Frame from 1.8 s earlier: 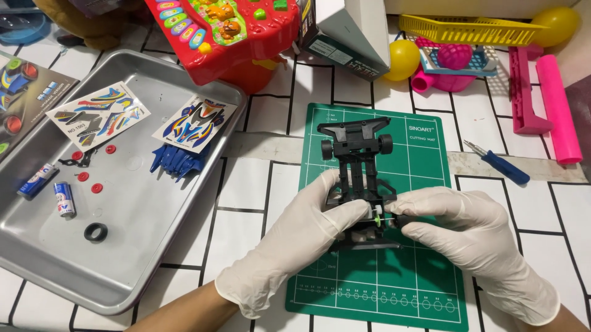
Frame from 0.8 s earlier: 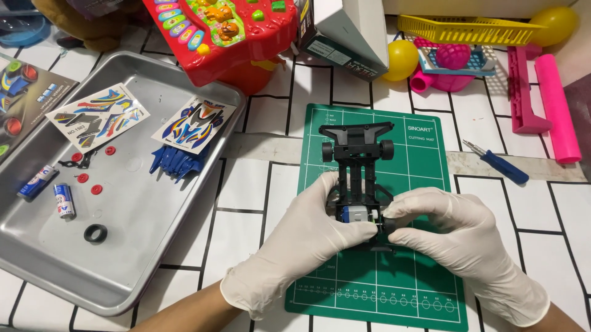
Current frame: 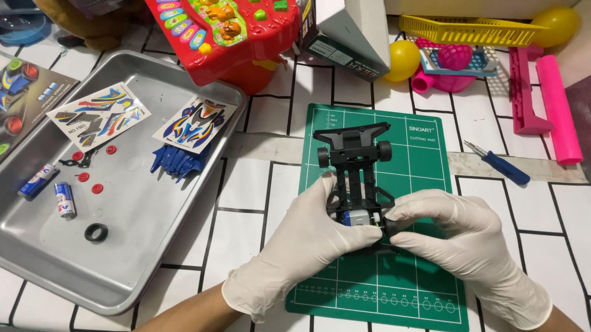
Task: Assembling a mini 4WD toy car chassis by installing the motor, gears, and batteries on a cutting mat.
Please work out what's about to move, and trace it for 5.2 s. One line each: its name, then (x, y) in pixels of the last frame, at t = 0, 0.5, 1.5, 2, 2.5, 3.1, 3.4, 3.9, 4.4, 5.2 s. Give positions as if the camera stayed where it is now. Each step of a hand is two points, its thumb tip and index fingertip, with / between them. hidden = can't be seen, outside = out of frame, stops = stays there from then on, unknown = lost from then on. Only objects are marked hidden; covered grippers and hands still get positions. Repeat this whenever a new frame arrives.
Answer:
black toy car chassis: (356, 184) (355, 185) (378, 186) (411, 168) (408, 172) (403, 174) stops
black wheel with axle and green gear: (391, 226) (388, 227) (406, 218) (433, 202) (428, 202) (426, 207) (425, 208) (424, 208) (423, 209) (425, 213)
small black wheel hub: hidden hidden hidden (325, 221) (337, 212) (365, 212) (365, 212) (367, 212) (369, 217) (371, 218)
left hand: (381, 230)/(367, 193) (380, 232)/(366, 196) (380, 227)/(378, 188) (329, 214)/(326, 194) (338, 224)/(345, 207) (364, 224)/(366, 203) (364, 224)/(366, 202) (366, 224)/(369, 202) (365, 223)/(374, 205) (370, 230)/(373, 205)
right hand: (392, 242)/(398, 213) (391, 243)/(394, 219) (382, 215)/(372, 176) (400, 201)/(403, 160) (397, 201)/(401, 160) (391, 209)/(402, 159) (391, 209)/(401, 160) (391, 209)/(401, 162) stops

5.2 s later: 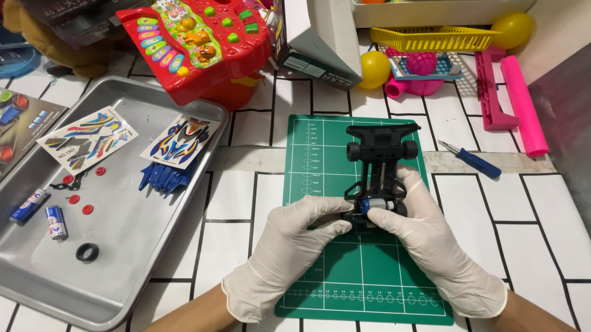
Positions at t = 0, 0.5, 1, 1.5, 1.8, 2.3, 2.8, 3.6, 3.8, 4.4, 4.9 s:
left hand: (347, 229)/(348, 205) (349, 228)/(351, 209) (350, 229)/(349, 205) (350, 225)/(349, 198) (348, 225)/(350, 202) (350, 228)/(350, 206) (350, 229)/(352, 207) (349, 232)/(350, 210) (348, 230)/(348, 211) (349, 236)/(348, 214) (349, 232)/(348, 222)

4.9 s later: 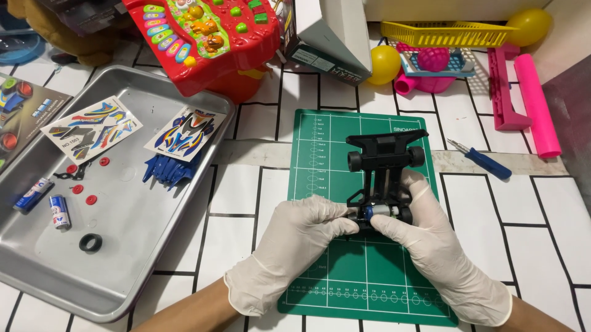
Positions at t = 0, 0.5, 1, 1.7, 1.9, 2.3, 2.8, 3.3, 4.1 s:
black toy car chassis: (382, 184) (384, 186) (384, 182) (383, 177) (382, 178) (393, 170) (394, 167) (393, 170) (397, 175)
black wheel with axle and green gear: (405, 216) (405, 218) (403, 214) (405, 208) (405, 206) (416, 203) (414, 200) (413, 203) (418, 208)
small black wheel hub: (352, 216) (352, 216) (354, 221) (356, 212) (355, 210) (365, 203) (364, 198) hidden hidden
black rubber tire: (90, 243) (90, 243) (90, 243) (89, 239) (84, 230) (343, 232) (361, 195) (360, 202) (368, 208)
left hand: (355, 230)/(355, 220) (352, 223)/(348, 224) (355, 218)/(347, 231) (101, 249)/(102, 230) (74, 244)/(82, 199) (342, 243)/(350, 209) (356, 206)/(361, 181) (361, 220)/(360, 194) (365, 222)/(363, 199)
right hand: (374, 216)/(380, 168) (373, 219)/(382, 168) (375, 215)/(380, 174) (372, 209)/(379, 166) (372, 206)/(378, 165) (374, 206)/(391, 155) (371, 205)/(391, 151) (370, 209)/(388, 160) (371, 212)/(387, 161)

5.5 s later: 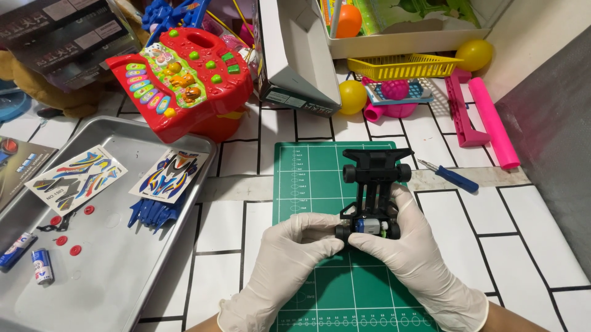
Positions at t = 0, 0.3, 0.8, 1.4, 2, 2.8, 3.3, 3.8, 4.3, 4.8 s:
left hand: (343, 245)/(339, 223) (344, 249)/(337, 225) (339, 244)/(336, 221) (344, 249)/(340, 225) (344, 250)/(338, 226) (341, 245)/(337, 229) (343, 252)/(337, 228) (342, 244)/(337, 236) (345, 253)/(337, 230) (340, 242)/(339, 226)

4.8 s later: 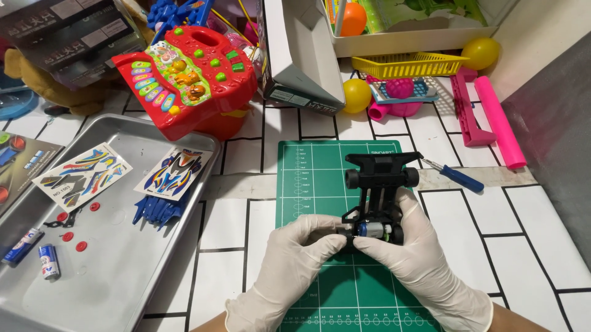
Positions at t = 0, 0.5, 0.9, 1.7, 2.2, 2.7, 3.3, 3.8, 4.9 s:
black toy car chassis: (378, 203) (374, 203) (374, 203) (373, 206) (372, 207) (371, 208) (369, 203) (359, 206) (344, 210)
black wheel with axle and green gear: (398, 235) (396, 237) (396, 237) (393, 240) (392, 241) (392, 242) (391, 235) (386, 231) (369, 228)
black rubber tire: (345, 236) (344, 237) (344, 237) (343, 238) (344, 239) (344, 240) (342, 234) (338, 237) (324, 228)
left hand: (343, 240)/(343, 224) (341, 248)/(338, 226) (340, 247)/(337, 229) (342, 252)/(337, 231) (343, 251)/(337, 234) (344, 252)/(338, 237) (346, 243)/(338, 208) (344, 246)/(345, 215) (328, 234)/(327, 202)
right hand: (354, 237)/(366, 189) (353, 238)/(364, 191) (352, 237)/(364, 195) (350, 239)/(366, 190) (350, 241)/(364, 193) (347, 242)/(360, 196) (355, 240)/(358, 195) (364, 229)/(355, 184) (371, 219)/(357, 196)

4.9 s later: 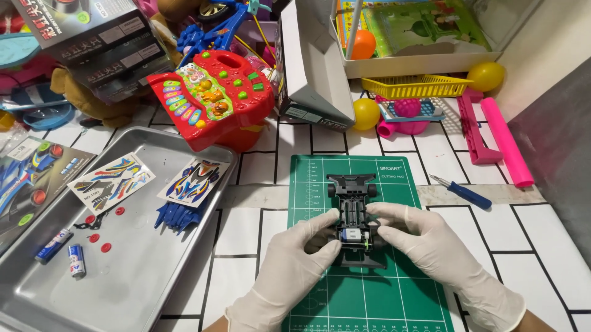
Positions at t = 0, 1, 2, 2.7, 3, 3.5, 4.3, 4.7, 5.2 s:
black wheel with axle and green gear: (378, 240) (373, 251) (373, 251) (372, 249) (372, 249) (371, 248) (370, 252) (371, 253) hidden
blue and white AA battery: (77, 261) (78, 252) (80, 231) (363, 239) (384, 240) (399, 214) (378, 210) (365, 217) (359, 217)
left hand: (337, 244)/(337, 213) (65, 261)/(86, 245) (91, 239)/(87, 215) (360, 247)/(350, 186) (379, 248)/(373, 172) (351, 235)/(350, 208) (356, 243)/(339, 173) (335, 258)/(339, 190) (350, 261)/(351, 227)
right hand: (380, 232)/(366, 209) (381, 234)/(368, 219) (386, 227)/(372, 212) (384, 235)/(370, 204) (382, 241)/(371, 222) (405, 214)/(397, 198) (391, 216)/(382, 198) (378, 228)/(372, 212) (370, 237)/(363, 221)

